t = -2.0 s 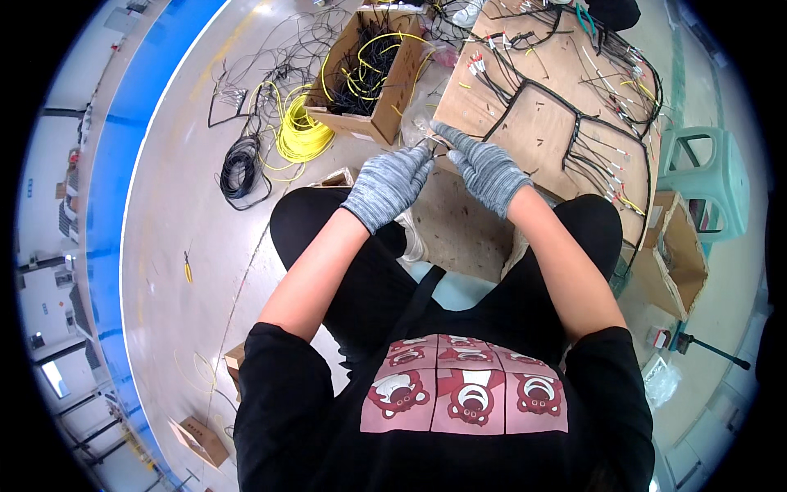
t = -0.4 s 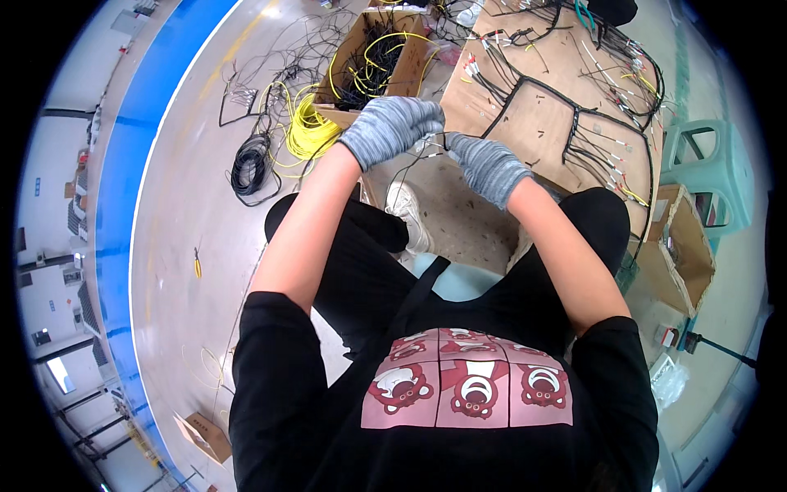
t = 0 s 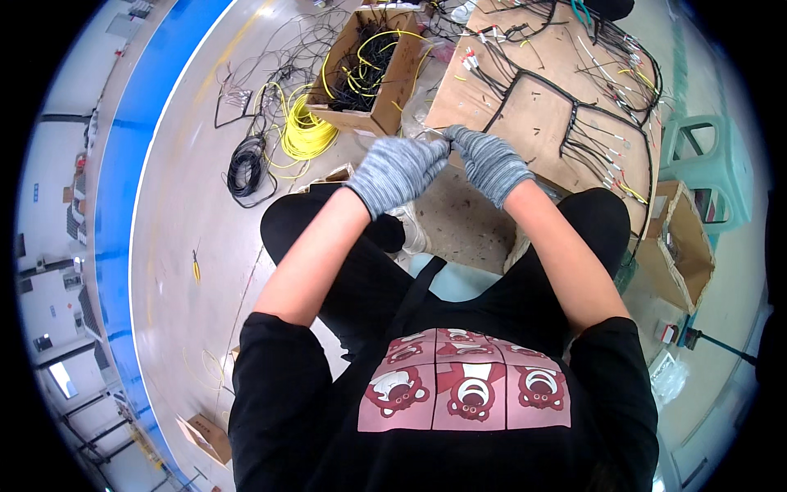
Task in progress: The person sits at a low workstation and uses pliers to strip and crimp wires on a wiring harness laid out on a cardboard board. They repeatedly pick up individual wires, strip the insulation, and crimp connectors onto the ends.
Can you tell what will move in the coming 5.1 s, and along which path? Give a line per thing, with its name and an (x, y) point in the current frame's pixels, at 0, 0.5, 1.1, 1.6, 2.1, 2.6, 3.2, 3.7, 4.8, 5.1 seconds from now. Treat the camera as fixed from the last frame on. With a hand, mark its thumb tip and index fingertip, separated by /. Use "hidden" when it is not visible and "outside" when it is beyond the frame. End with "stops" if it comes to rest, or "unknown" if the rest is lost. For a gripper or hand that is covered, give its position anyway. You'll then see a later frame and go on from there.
left hand: (444, 159)/(439, 145) (450, 160)/(442, 149) (453, 162)/(445, 149) (449, 160)/(442, 150) (445, 156)/(438, 151) (444, 157)/(433, 149) (444, 148)/(435, 143) (432, 125)/(438, 125) (418, 115)/(430, 114) (422, 113)/(438, 115)
right hand: (465, 150)/(448, 134) (471, 149)/(454, 131) (474, 151)/(454, 125) (474, 148)/(456, 128) (475, 152)/(455, 130) (478, 157)/(452, 130) (474, 147)/(453, 124) (470, 146)/(452, 126) (466, 140)/(461, 133) (466, 140)/(466, 135)

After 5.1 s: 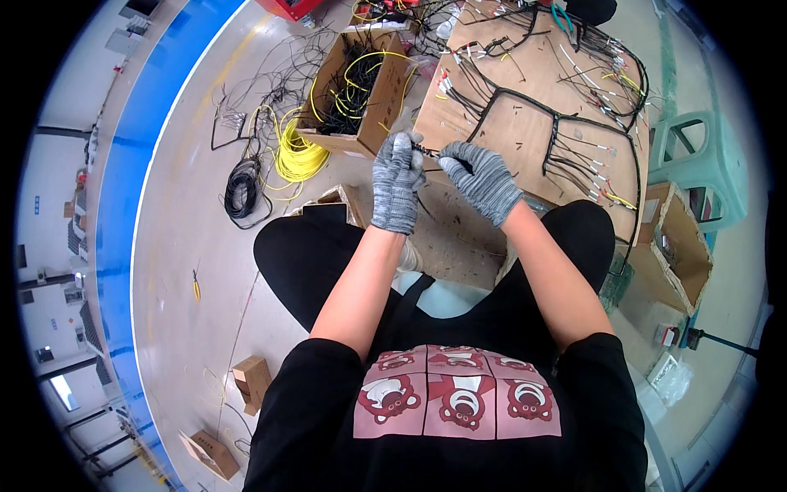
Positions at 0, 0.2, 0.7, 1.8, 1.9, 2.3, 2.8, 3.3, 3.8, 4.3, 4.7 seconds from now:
small thin screwdriver: (428, 151) (429, 151) (441, 167) (444, 171) (447, 172) (434, 171) (420, 166) (435, 146) (431, 158) (446, 158) (445, 145)
left hand: (401, 138)/(417, 139) (405, 138)/(421, 140) (413, 153)/(419, 158) (405, 196)/(399, 179) (409, 197)/(406, 182) (409, 182)/(407, 169) (402, 156)/(403, 146) (441, 165)/(438, 154) (430, 139)/(427, 137) (439, 169)/(433, 159) (441, 168)/(432, 159)
right hand: (445, 162)/(445, 157) (444, 160)/(444, 155) (451, 174)/(451, 165) (432, 189)/(435, 183) (435, 190)/(438, 185) (439, 172)/(436, 168) (432, 172)/(430, 168) (450, 152)/(444, 146) (448, 162)/(446, 156) (464, 169)/(456, 160) (462, 152)/(460, 148)

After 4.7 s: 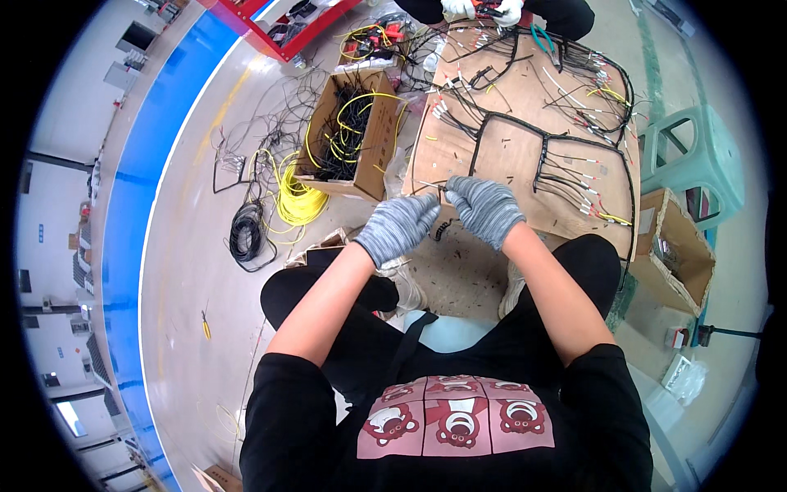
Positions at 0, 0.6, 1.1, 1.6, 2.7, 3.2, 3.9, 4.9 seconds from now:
left hand: (434, 210)/(425, 200) (433, 210)/(430, 203) (419, 183)/(420, 178) (426, 180)/(431, 189) (435, 211)/(421, 204) (430, 208)/(417, 205) (411, 175)/(404, 183) (409, 174)/(417, 166)

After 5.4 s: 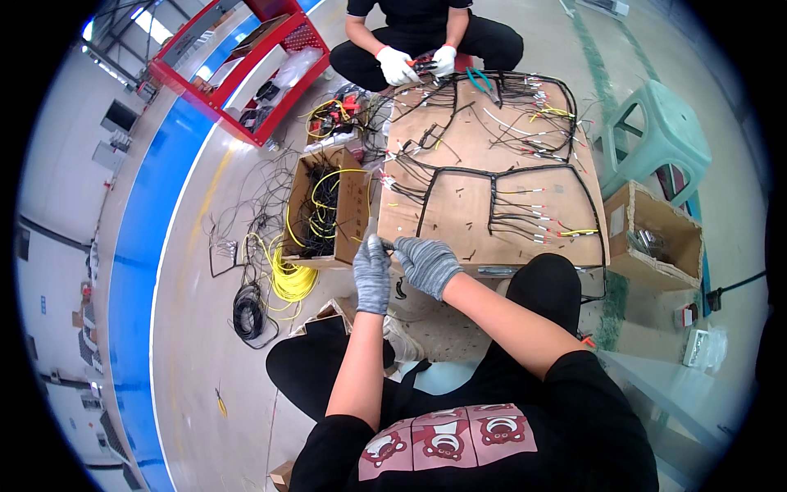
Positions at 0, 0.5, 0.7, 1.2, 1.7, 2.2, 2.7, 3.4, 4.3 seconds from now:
black wiring harness: (493, 176) (488, 179) (487, 181) (480, 186) (477, 186) (482, 186) (475, 187) (479, 182) (475, 179)
small thin screwdriver: (391, 246) (393, 243) (417, 233) (421, 249) (429, 234) (443, 216) (428, 224) (436, 223) (405, 244)
left hand: (372, 233)/(385, 245) (380, 231)/(383, 238) (351, 230)/(354, 237) (407, 294)/(409, 275) (392, 279)/(387, 269) (379, 266)/(362, 256) (372, 255)/(377, 253) (404, 254)/(404, 249) (387, 237)/(385, 231)
right hand: (400, 252)/(401, 249) (411, 251)/(395, 239) (438, 241)/(424, 230) (407, 256)/(410, 259) (421, 242)/(421, 242) (435, 230)/(432, 231) (422, 237)/(421, 237) (435, 236)/(436, 237) (415, 247)/(411, 243)

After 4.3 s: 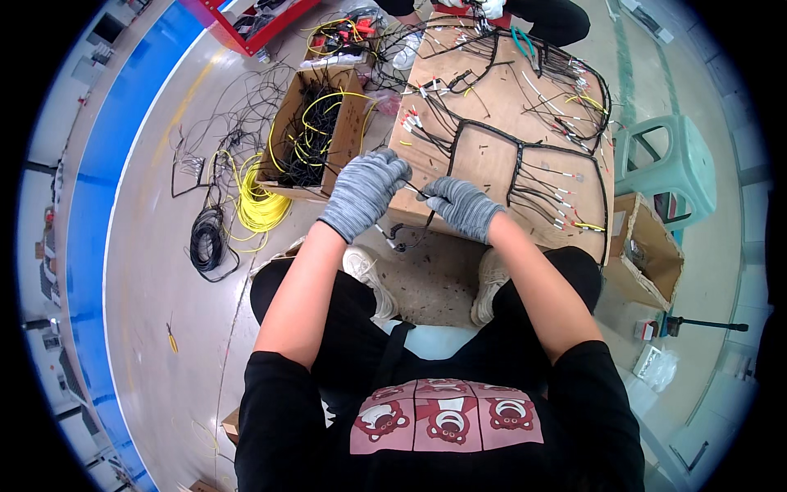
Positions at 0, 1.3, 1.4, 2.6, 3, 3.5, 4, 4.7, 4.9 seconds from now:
small thin screwdriver: (419, 193) hidden hidden (436, 168) (419, 178) (424, 172) (429, 166) (424, 169) (423, 169)
left hand: (403, 181)/(402, 173) (417, 193)/(418, 182) (415, 188)/(416, 177) (437, 189)/(426, 188) (417, 161)/(408, 154) (427, 188)/(422, 173) (438, 192)/(430, 181) (428, 176)/(419, 159) (417, 155)/(414, 143)
right hand: (431, 199)/(425, 192) (440, 185)/(433, 175) (440, 187)/(433, 179) (450, 178)/(438, 160) (445, 187)/(429, 176) (452, 184)/(435, 168) (455, 174)/(440, 155) (455, 177)/(435, 160) (447, 178)/(433, 165)

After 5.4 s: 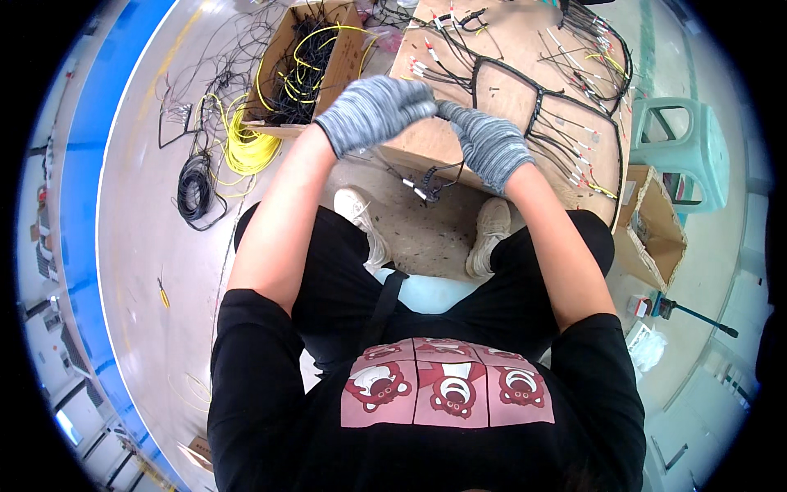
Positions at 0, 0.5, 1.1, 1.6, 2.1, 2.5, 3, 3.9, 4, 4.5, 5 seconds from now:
small thin screwdriver: (425, 103) (426, 100) (426, 98) (448, 103) (446, 107) (434, 108) (448, 92) (455, 95) (451, 91) (439, 94) (441, 117)
left hand: (432, 111)/(423, 93) (439, 129)/(422, 121) (435, 121)/(418, 115) (435, 117)/(421, 118) (433, 116)/(420, 119) (415, 69)/(412, 83) (429, 74)/(448, 73) (438, 62)/(445, 76) (435, 56)/(442, 72) (422, 65)/(428, 82) (435, 111)/(426, 110)
right hand: (462, 127)/(441, 108) (466, 125)/(441, 96) (466, 119)/(442, 97) (467, 112)/(447, 94) (468, 117)/(450, 101) (458, 122)/(439, 107) (468, 104)/(457, 100) (460, 101)/(460, 96) (462, 98)/(468, 95) (449, 102)/(446, 89) (443, 126)/(450, 110)

